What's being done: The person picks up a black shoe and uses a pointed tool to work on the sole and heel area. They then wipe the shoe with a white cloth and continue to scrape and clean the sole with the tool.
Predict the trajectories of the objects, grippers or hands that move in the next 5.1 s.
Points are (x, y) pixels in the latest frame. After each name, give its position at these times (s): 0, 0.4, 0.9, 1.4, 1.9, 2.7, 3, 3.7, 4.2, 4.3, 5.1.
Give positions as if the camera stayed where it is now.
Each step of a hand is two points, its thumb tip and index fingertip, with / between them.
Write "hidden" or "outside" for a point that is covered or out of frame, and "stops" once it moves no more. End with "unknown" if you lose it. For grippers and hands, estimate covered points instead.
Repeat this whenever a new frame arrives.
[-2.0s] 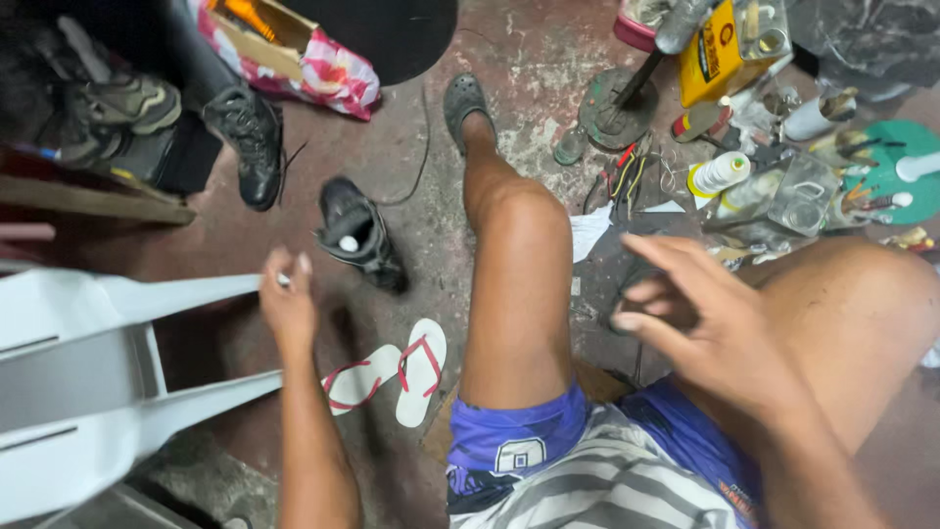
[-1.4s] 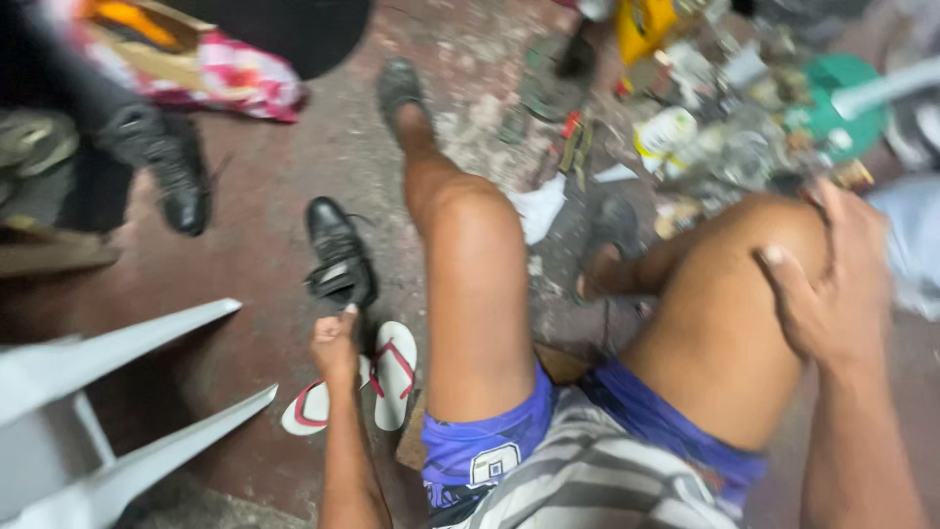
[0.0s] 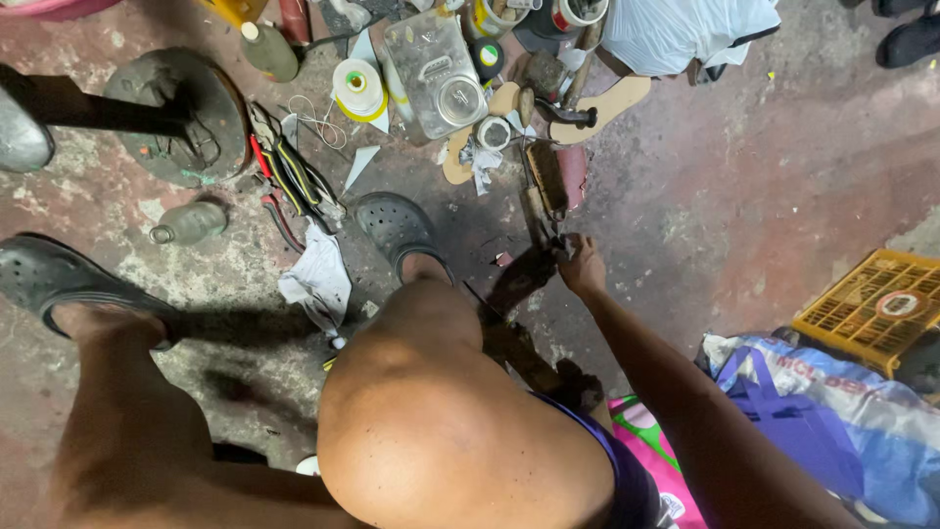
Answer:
black lace-up boot: hidden (213, 476) (213, 476) (213, 476) (213, 476) (213, 476) (213, 476) (175, 474) (150, 508) (139, 505) (390, 459)
dark metal scissors: (543, 232) (552, 219) (530, 283) outside outside outside (386, 463) (359, 337) (383, 355) (466, 419) (694, 475)
left hand: (223, 385)/(226, 394) (61, 449)/(85, 457) outside outside outside outside outside (136, 456)/outside outside outside outside
right hand: (532, 228)/(554, 209) (540, 250)/(552, 253) (567, 187)/(558, 199) outside outside outside/(346, 526) (386, 481)/(350, 458) (349, 329)/(358, 314) (412, 374)/(398, 350) (452, 420)/(435, 391) (673, 474)/(672, 483)

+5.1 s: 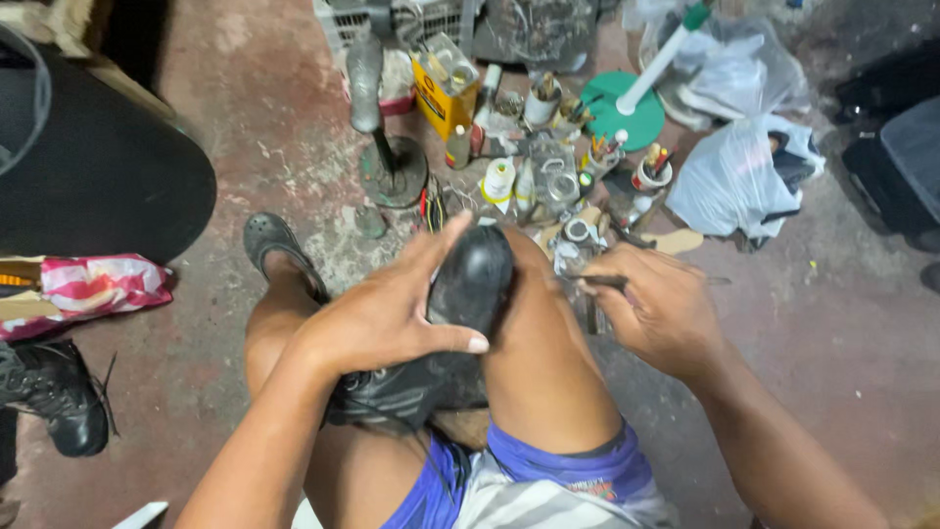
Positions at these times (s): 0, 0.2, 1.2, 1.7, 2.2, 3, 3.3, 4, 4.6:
black lace-up boot: (441, 331) (457, 318) stops
dark metal scissors: (605, 281) (590, 278) (539, 263) (537, 266) (532, 273) (537, 279) (534, 283) (537, 268) (539, 281)
left hand: (480, 351)/(465, 211) (496, 340)/(465, 199) (484, 330)/(464, 197) (484, 332)/(471, 201) (486, 332)/(471, 202) (486, 331)/(473, 203) (486, 330)/(470, 201) (489, 332)/(472, 205) (494, 334)/(467, 212)
right hand: (597, 287)/(592, 275) (587, 283)/(579, 265) (510, 275)/(542, 263) (511, 276)/(543, 260) (512, 283)/(536, 268) (517, 287)/(539, 273) (512, 293)/(534, 271) (509, 271)/(536, 261) (509, 287)/(536, 276)

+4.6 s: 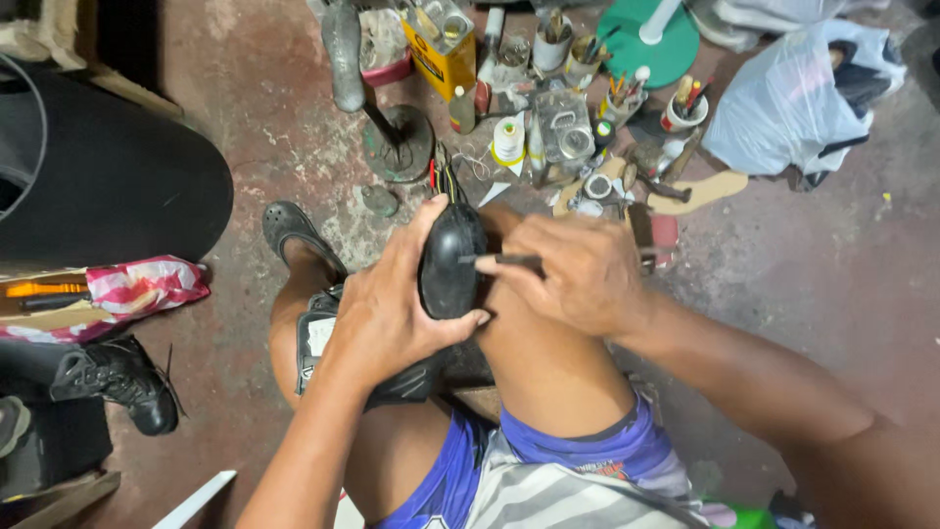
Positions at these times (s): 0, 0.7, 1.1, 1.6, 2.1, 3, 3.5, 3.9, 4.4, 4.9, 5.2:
dark metal scissors: (520, 262) (528, 274) (529, 283) (523, 288) (522, 291) (528, 281) (532, 273) (541, 250) (536, 274) (523, 310) (529, 286)
left hand: (482, 319)/(431, 192) (483, 327)/(435, 213) (483, 326)/(436, 217) (482, 330)/(435, 213) (482, 327)/(432, 209) (483, 329)/(435, 218) (497, 342)/(442, 228) (496, 337)/(427, 221) (495, 343)/(433, 221) (464, 307)/(433, 218) (465, 306)/(433, 211)
right hand: (487, 271)/(517, 256) (500, 278)/(526, 267) (503, 281)/(534, 274) (506, 292)/(528, 273) (509, 293)/(528, 276) (509, 282)/(534, 271) (509, 286)/(538, 269) (502, 265)/(541, 253) (506, 288)/(537, 273) (505, 312)/(526, 296) (507, 291)/(533, 275)

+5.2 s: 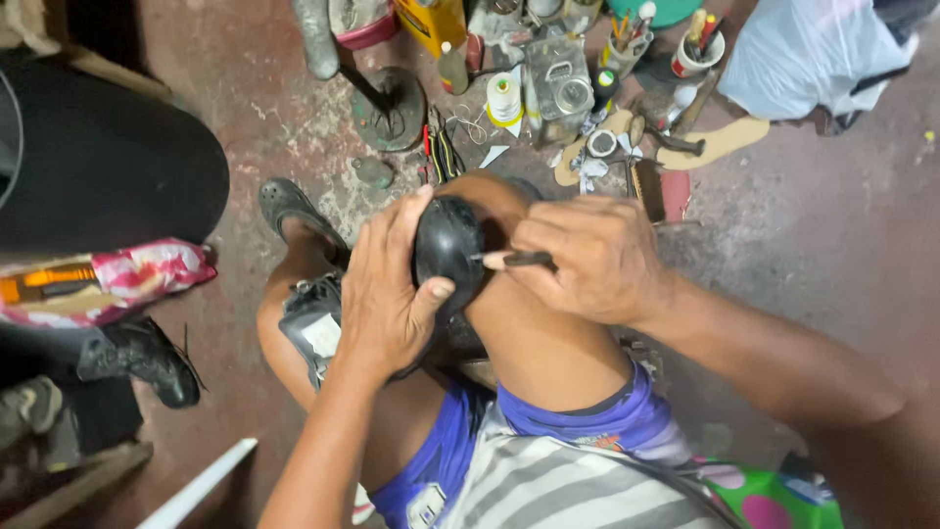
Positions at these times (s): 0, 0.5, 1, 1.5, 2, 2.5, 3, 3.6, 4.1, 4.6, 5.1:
dark metal scissors: (527, 259) (528, 254) (531, 270) (528, 272) (527, 250) (529, 258) (526, 248) (526, 277) (526, 248) (512, 273) (542, 231)
left hand: (458, 284)/(421, 183) (455, 280)/(421, 187) (456, 281)/(422, 180) (454, 283)/(418, 184) (451, 277)/(419, 183) (455, 277)/(423, 185) (457, 280)/(416, 188) (458, 284)/(423, 191) (451, 270)/(419, 178) (444, 262)/(417, 177) (488, 300)/(424, 202)
right hand: (504, 265)/(531, 247) (509, 259)/(534, 241) (498, 269)/(533, 255) (505, 274)/(526, 256) (497, 250)/(532, 244) (494, 254)/(525, 243) (495, 248)/(528, 236) (493, 278)/(531, 266) (496, 247)/(525, 236) (487, 269)/(511, 263) (508, 248)/(539, 241)

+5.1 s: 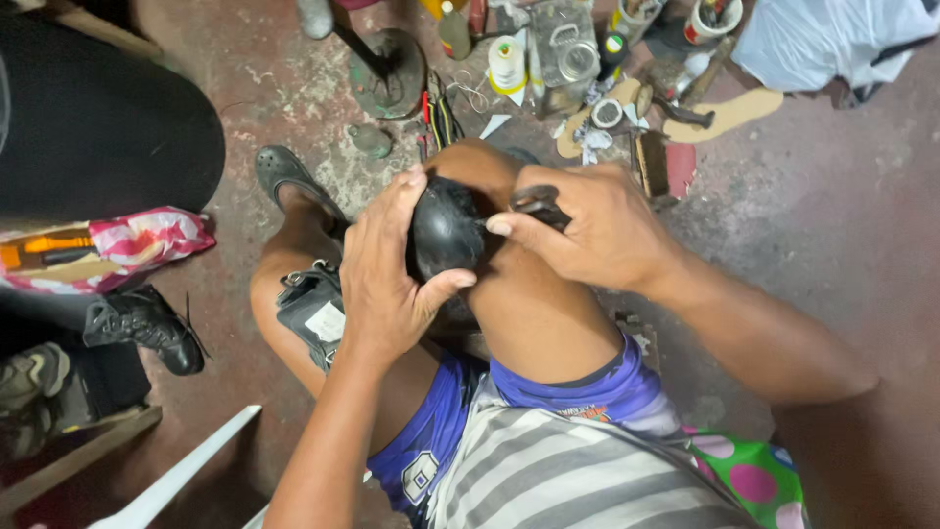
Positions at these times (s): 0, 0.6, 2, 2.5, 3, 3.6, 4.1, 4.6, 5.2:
dark metal scissors: (538, 207) (529, 220) (515, 189) (511, 187) (526, 177) (553, 190) (514, 205) (518, 202) (527, 221)
left hand: (481, 281)/(413, 177) (493, 298)/(435, 195) (480, 295)/(427, 185) (479, 292)/(426, 182) (480, 286)/(423, 170) (406, 227)/(412, 214) (386, 187)/(428, 181) (398, 183)/(437, 181) (395, 181)/(438, 177)
right hand: (501, 226)/(535, 218) (499, 277)/(535, 220) (483, 211)/(515, 200) (478, 212)/(511, 198) (493, 205)/(519, 200) (524, 207)/(542, 202) (483, 229)/(519, 210) (482, 217)/(519, 205) (494, 232)/(529, 224)

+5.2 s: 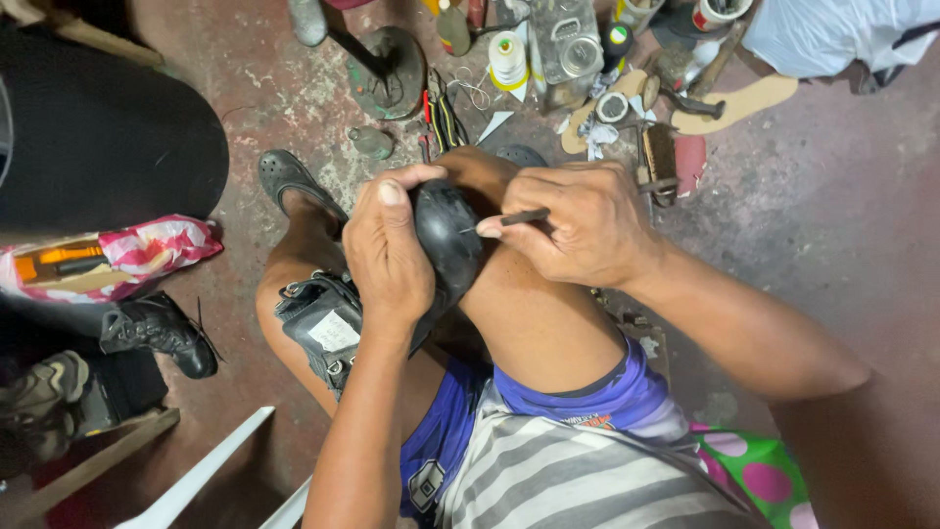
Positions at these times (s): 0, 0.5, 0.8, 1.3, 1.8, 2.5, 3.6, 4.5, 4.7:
black lace-up boot: (445, 264) (444, 257) (446, 262) (439, 233) (453, 255) (456, 269) (452, 287) (440, 303) (444, 300)
dark metal scissors: (523, 217) (527, 215) (521, 210) (585, 179) (562, 210) (551, 270) (540, 302) (572, 316) (578, 326)
left hand: (385, 181)/(431, 175) (392, 172)/(432, 173) (387, 177)/(432, 175) (474, 220)/(435, 164) (389, 185)/(430, 163) (418, 262)/(425, 179) (402, 256)/(393, 194) (433, 320)/(404, 229) (420, 293)/(393, 225)
right hand: (490, 230)/(526, 221) (493, 220)/(514, 211) (486, 222)/(515, 209) (545, 192)/(568, 196) (546, 218)/(549, 202) (541, 268)/(530, 237) (568, 308)/(520, 257) (566, 306)/(534, 263) (595, 333)/(545, 281)

